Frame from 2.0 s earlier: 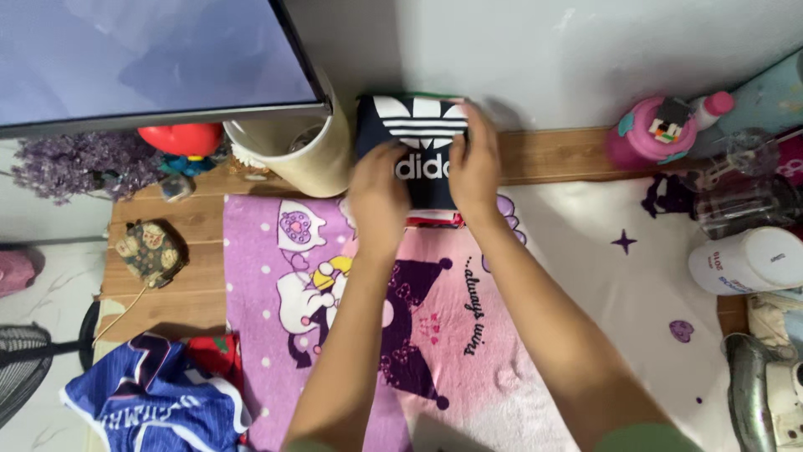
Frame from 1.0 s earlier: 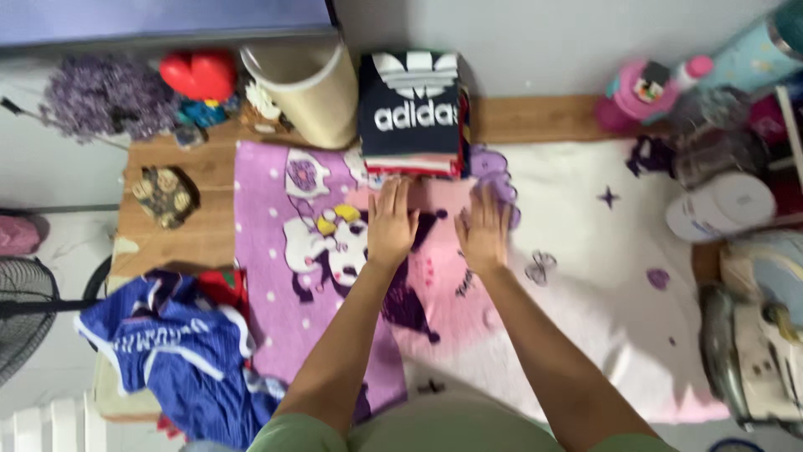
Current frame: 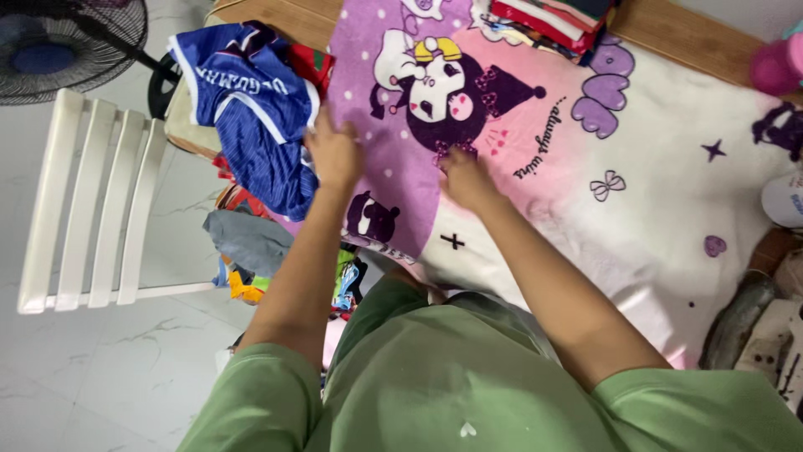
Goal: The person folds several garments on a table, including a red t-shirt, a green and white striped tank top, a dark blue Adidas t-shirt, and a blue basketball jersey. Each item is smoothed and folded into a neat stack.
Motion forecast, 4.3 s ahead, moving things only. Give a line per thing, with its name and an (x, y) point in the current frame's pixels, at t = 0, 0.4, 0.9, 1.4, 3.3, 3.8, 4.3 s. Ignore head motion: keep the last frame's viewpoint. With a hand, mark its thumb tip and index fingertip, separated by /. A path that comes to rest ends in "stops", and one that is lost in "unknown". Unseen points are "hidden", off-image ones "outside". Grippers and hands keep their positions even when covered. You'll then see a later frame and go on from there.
blue basketball jersey: (251, 116) (253, 130) (449, 165) (504, 204) (630, 58) (548, 125) (530, 138)
left hand: (358, 140)/(354, 131) (329, 145)/(320, 135) (439, 214)/(441, 143) (431, 211)/(434, 192) outside (372, 132)/(384, 135) (419, 184)/(409, 177)
right hand: (444, 180)/(445, 156) (436, 210)/(435, 169) (572, 149)/(574, 147) (496, 238)/(507, 230) unknown

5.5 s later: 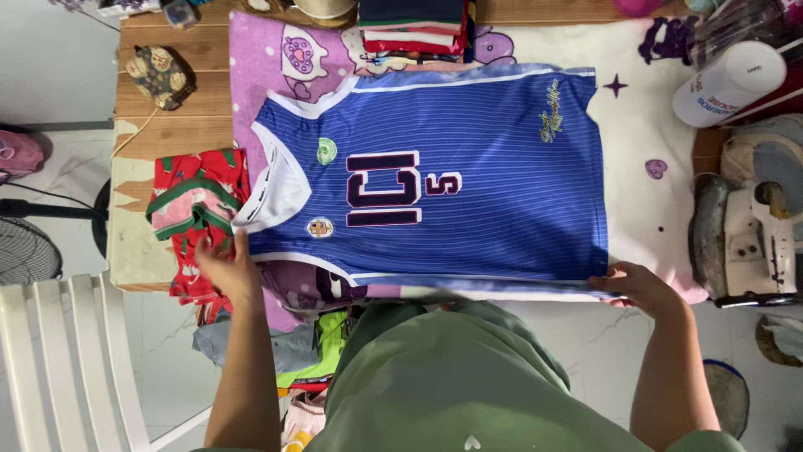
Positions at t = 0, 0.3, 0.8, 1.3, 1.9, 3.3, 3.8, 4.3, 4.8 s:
blue basketball jersey: (433, 182) (432, 186) (433, 186) (433, 186) (435, 207) (434, 189) stops
left hand: (244, 240)/(219, 245) (350, 281)/(350, 283) (354, 264)/(348, 264) (392, 211)/(384, 178) (286, 146)/(272, 126) (370, 117)/(362, 91) (420, 203)/(414, 174) (390, 207)/(374, 179) (366, 228)/(356, 199)
right hand: (592, 282)/(599, 282) (589, 283)/(596, 277) (574, 240)/(589, 231) (503, 204)/(509, 176) (589, 105)/(603, 108) (533, 101)/(544, 75) (460, 206)/(465, 176) (504, 214)/(522, 186) (530, 242)/(546, 215)

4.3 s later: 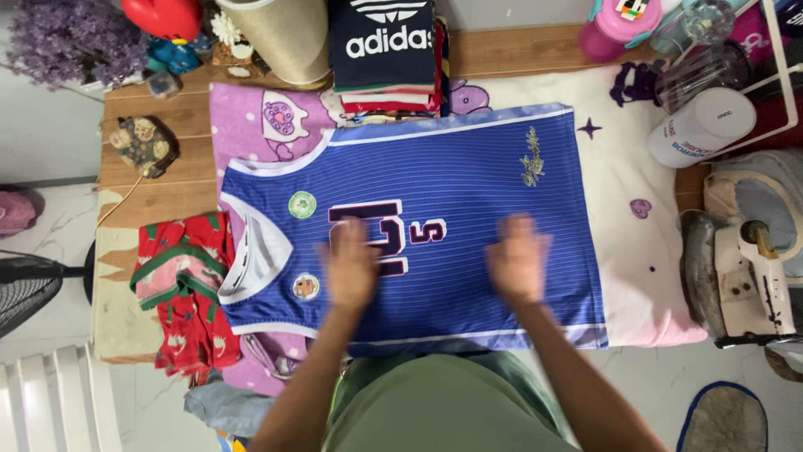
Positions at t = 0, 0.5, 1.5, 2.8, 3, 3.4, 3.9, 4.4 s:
blue basketball jersey: (418, 231) (418, 231) (418, 231) (403, 231) (398, 308) (419, 305) (416, 268) (417, 272)
left hand: (373, 251)/(355, 223) (351, 272)/(338, 244) (381, 359)/(369, 295) (115, 287)/(104, 248) (15, 357)/(22, 337) (156, 263)/(160, 261) (286, 251)/(278, 231) (356, 266)/(344, 245)
right hand: (488, 249)/(504, 220) (516, 276)/(529, 248) (491, 330)/(487, 288) (711, 226)/(716, 234) (770, 262)/(767, 268) (661, 251)/(660, 227) (569, 236)/(572, 223) (588, 239)/(591, 224)

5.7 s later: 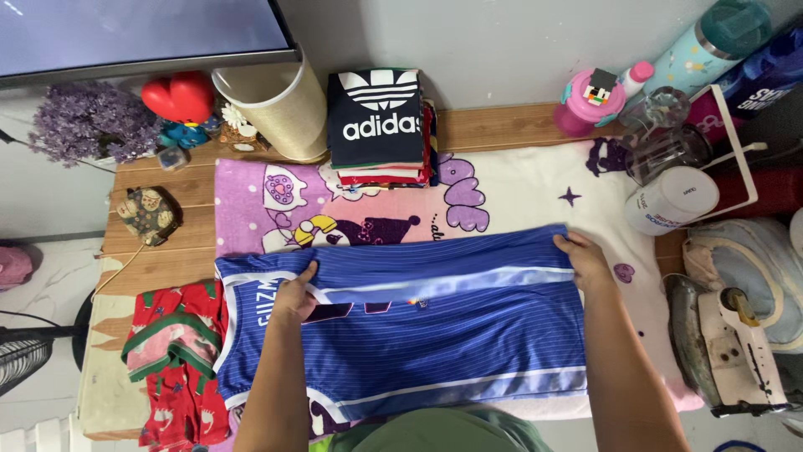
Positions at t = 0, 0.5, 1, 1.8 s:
left hand: (315, 263)/(318, 260) (333, 290)/(317, 283) (404, 284)/(397, 256) (354, 421)/(359, 370)
right hand: (553, 239)/(557, 237) (557, 238)/(569, 237) (441, 279)/(443, 249) (545, 394)/(549, 355)

